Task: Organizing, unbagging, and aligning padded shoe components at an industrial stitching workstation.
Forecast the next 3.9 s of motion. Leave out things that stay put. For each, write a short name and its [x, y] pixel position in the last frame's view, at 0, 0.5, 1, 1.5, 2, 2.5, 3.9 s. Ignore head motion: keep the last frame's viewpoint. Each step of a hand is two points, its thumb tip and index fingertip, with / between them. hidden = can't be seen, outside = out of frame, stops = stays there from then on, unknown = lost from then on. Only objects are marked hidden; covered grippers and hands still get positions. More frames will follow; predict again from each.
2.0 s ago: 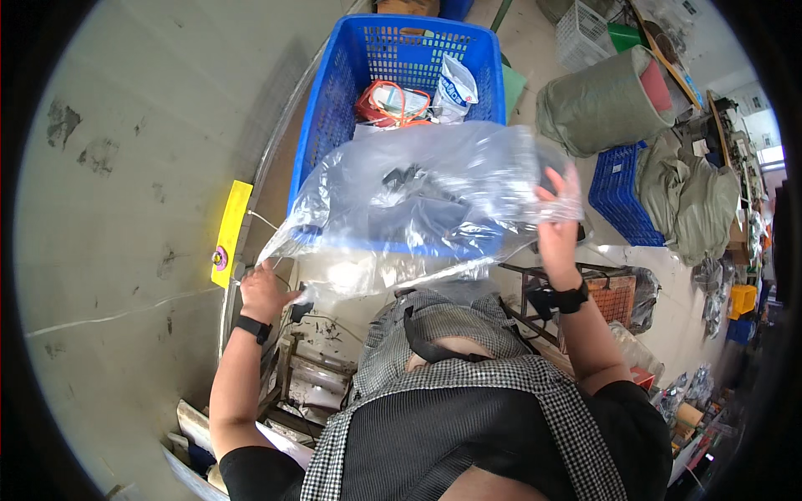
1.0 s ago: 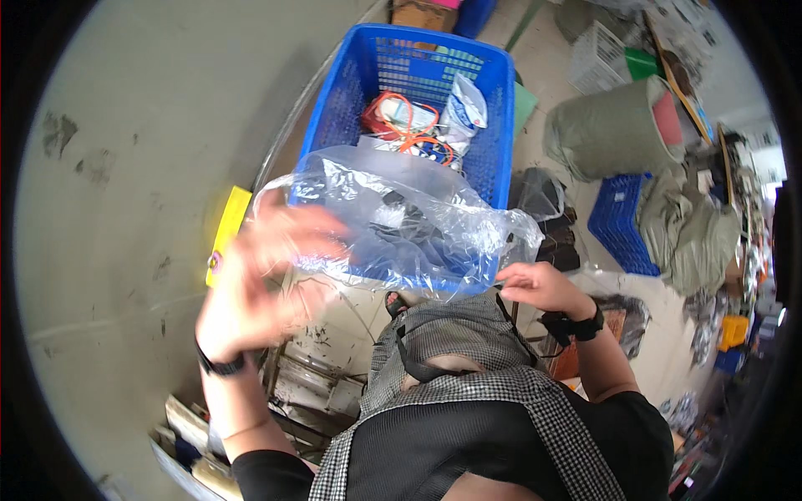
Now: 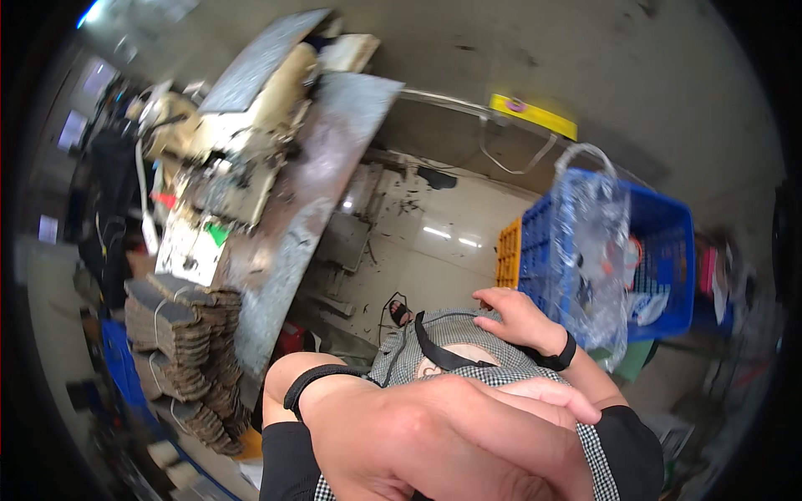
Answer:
bundle of quilted shoe panels: [169, 316] [169, 316] [169, 316] [166, 322] [156, 322] [232, 278] [267, 263]
white rubber band: [157, 316] [157, 316] [157, 316] [162, 320] [153, 320] [247, 280] [309, 173]
left hand: outside [129, 427]/[178, 434] [146, 427]/[173, 425] [173, 312]/[152, 349] [155, 326]/[151, 347] [218, 291]/[220, 267] [275, 281]/[280, 246]
right hand: [479, 322]/[476, 297] [375, 313]/[364, 291] [360, 288]/[347, 270] [374, 239]/[358, 229] [380, 227]/[363, 217] [257, 255]/[228, 248] [287, 243]/[253, 227]

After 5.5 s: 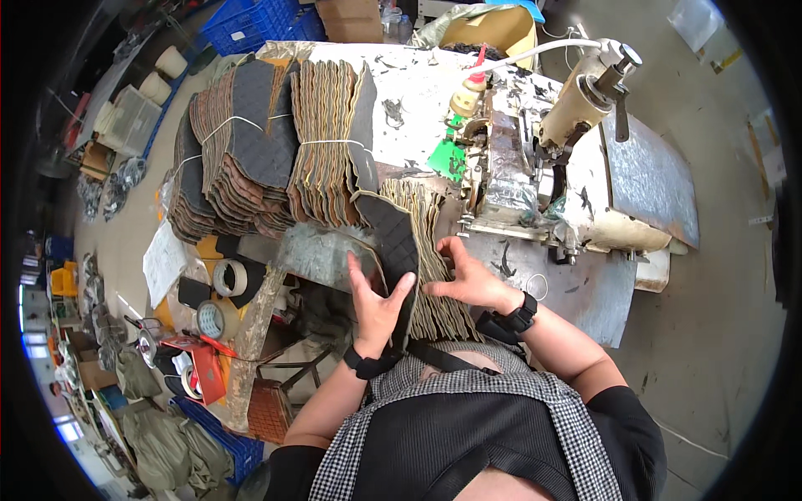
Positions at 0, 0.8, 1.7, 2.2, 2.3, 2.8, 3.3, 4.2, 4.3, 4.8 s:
bundle of quilted shoe panels: [414, 261] [401, 231] [417, 234] [414, 235] [413, 233] [417, 234] [415, 225] [423, 235] stops
brown quilted panel with dark backing: hidden hidden hidden hidden hidden hidden [421, 220] [427, 236] [432, 236] [318, 240]
left hand: [410, 277]/[357, 252] [394, 226]/[375, 196] [410, 234]/[370, 209] [411, 255]/[365, 197] [417, 258]/[371, 198] [425, 263]/[382, 195] [394, 242]/[399, 202] [421, 219]/[397, 174] [422, 217]/[395, 168] [338, 255]/[312, 239]
right hand: [430, 289]/[434, 251] [405, 272]/[419, 227] [432, 255]/[447, 230] [442, 247]/[451, 229] [436, 247]/[447, 228] [435, 244]/[437, 226] [505, 250]/[506, 221] [439, 245]/[446, 219] [441, 245]/[448, 222] [444, 249]/[446, 234]

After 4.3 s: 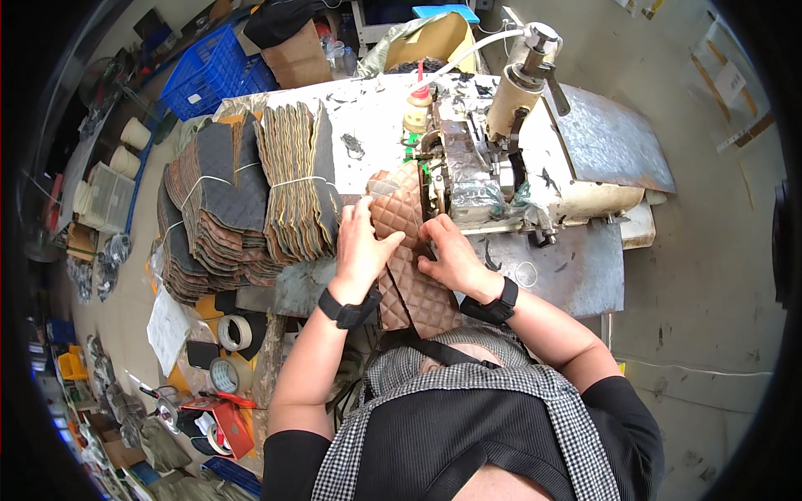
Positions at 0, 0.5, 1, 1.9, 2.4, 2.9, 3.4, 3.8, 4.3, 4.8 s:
bundle of quilted shoe panels: [407, 250] [400, 252] [395, 261] [411, 203] stops
brown quilted panel with dark backing: [411, 250] [319, 268] [223, 356] stops
brown quilted panel with dark backing: hidden [407, 241] [414, 248] [457, 257] [466, 253] [463, 254] [464, 246] [495, 255] [540, 211] [604, 171]
left hand: [399, 236]/[364, 196] [328, 286]/[301, 277] [202, 352]/[183, 349] [448, 235]/[448, 212] [458, 228]/[460, 207] [442, 214]/[458, 212] [438, 199]/[457, 195] [451, 192]/[451, 177] [471, 201]/[472, 188] [431, 214]/[419, 190]
right hand: [424, 257]/[425, 235] [426, 259]/[425, 245] [427, 271]/[433, 233] [495, 283]/[489, 271] [500, 286]/[494, 276] [497, 293]/[496, 283] [503, 278]/[493, 251] [513, 262]/[504, 248] [555, 205]/[532, 199] [616, 182]/[612, 180]

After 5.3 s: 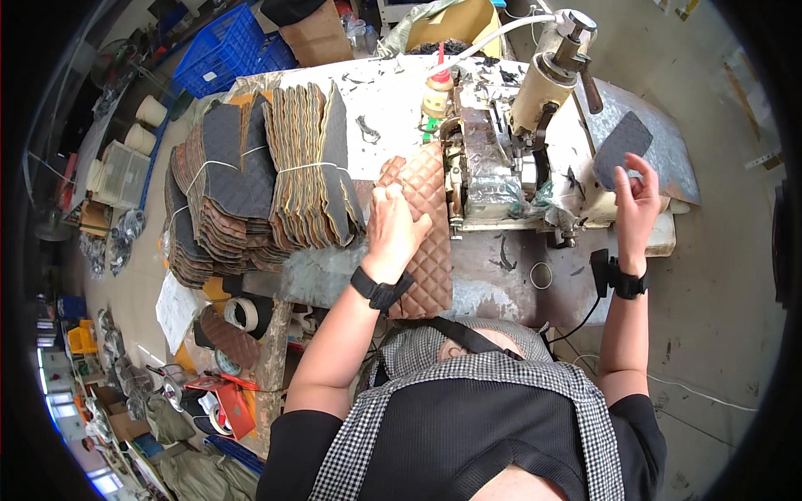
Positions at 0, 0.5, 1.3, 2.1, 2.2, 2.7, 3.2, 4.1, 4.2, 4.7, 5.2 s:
brown quilted panel with dark backing: [420, 232] [426, 222] [486, 228] [622, 149] [628, 149] [629, 138] [629, 138] [629, 138] [629, 138] hidden hidden
brown quilted panel with dark backing: hidden hidden [425, 180] [415, 232] [415, 231] [420, 228] [427, 221] [485, 231] [485, 217] [634, 121] [626, 138]
brown quilted panel with dark backing: hidden hidden hidden hidden hidden hidden hidden [435, 166] [435, 166] [422, 228] [415, 230]
left hand: [417, 216]/[400, 191] [420, 207]/[412, 195] [471, 213]/[475, 195] [409, 219]/[390, 182] [407, 221]/[390, 183] [410, 218]/[396, 201] [414, 206]/[406, 194] [480, 205]/[480, 190] [480, 198]/[483, 187] [422, 202]/[399, 166] [403, 210]/[387, 200]
right hand: [619, 171]/[627, 159] [550, 210]/[553, 193] [523, 213]/[525, 198] [611, 170]/[624, 173] [606, 175]/[626, 173] [610, 199]/[613, 191] [543, 226]/[549, 211] [530, 210]/[531, 194] [536, 209]/[537, 193] [632, 169]/[629, 177] [631, 177]/[640, 179]

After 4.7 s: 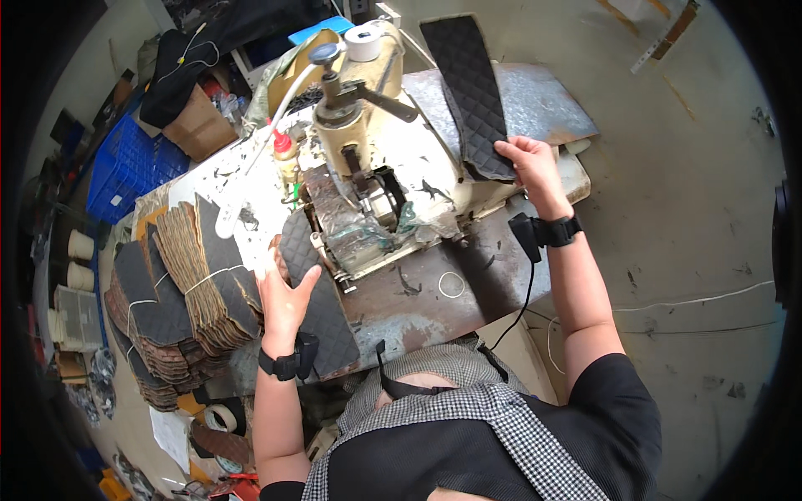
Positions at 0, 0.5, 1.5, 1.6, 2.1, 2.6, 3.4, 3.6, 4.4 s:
brown quilted panel with dark backing: [474, 98] [471, 119] [471, 119] [471, 119] [471, 119] [471, 119] hidden hidden hidden
brown quilted panel with dark backing: [316, 294] [316, 295] [373, 291] [383, 272] [405, 234] [517, 123] [445, 137] stops
brown quilted panel with dark backing: hidden hidden [316, 300] [316, 300] [316, 300] [316, 300] [299, 276] [305, 273] [380, 305]
left hand: [309, 270]/[278, 246] [301, 280]/[283, 278] [312, 233]/[331, 211] [335, 240]/[334, 214] [357, 239]/[360, 231] [310, 254]/[301, 237] [297, 266]/[293, 264] [313, 265]/[331, 246] [341, 247]/[328, 218]
right hand: [497, 143]/[498, 151] [501, 151]/[513, 147] [415, 288]/[398, 261] [434, 271]/[413, 251] [449, 216]/[440, 218] [534, 134]/[533, 142] [431, 230]/[428, 223] [365, 321]/[350, 276] [413, 295]/[391, 280]

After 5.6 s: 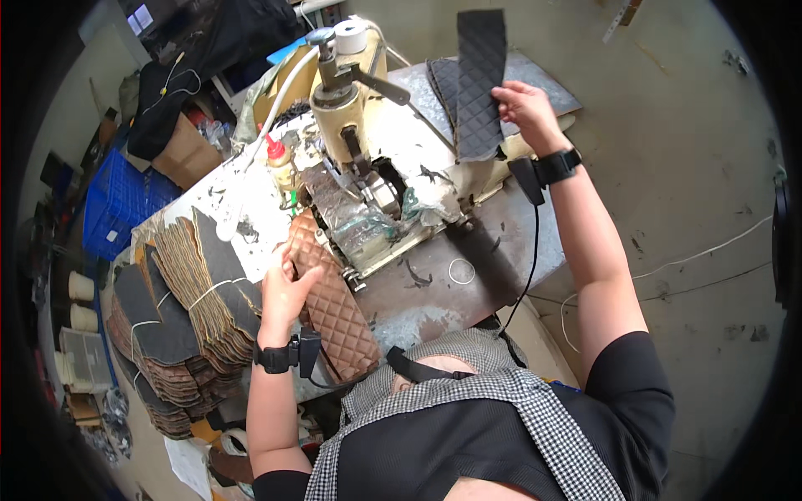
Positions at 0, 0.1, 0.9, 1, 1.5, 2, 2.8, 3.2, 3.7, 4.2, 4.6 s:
brown quilted panel with dark backing: [480, 85] [471, 92] [457, 104] stops
brown quilted panel with dark backing: [331, 301] [331, 298] [353, 285] [369, 291] [375, 284] [392, 281] [387, 335] [411, 317] [419, 306] [421, 306] [453, 235]
left hand: [317, 266]/[295, 244] [318, 273]/[298, 251] [337, 278]/[343, 270] [356, 283]/[361, 270] [363, 273]/[355, 248] [365, 252]/[369, 223] [350, 281]/[360, 269] [365, 276]/[367, 263] [369, 263]/[373, 249] [371, 258]/[375, 243] [352, 261]/[350, 240]
right hand: [496, 90]/[495, 87] [487, 98]/[486, 94] [402, 242]/[384, 232] [394, 262]/[371, 247] [394, 240]/[378, 224] [418, 219]/[413, 212] [397, 251]/[378, 237] [394, 252]/[376, 237] [394, 254]/[382, 228] [398, 246]/[388, 222] [469, 163]/[460, 154]

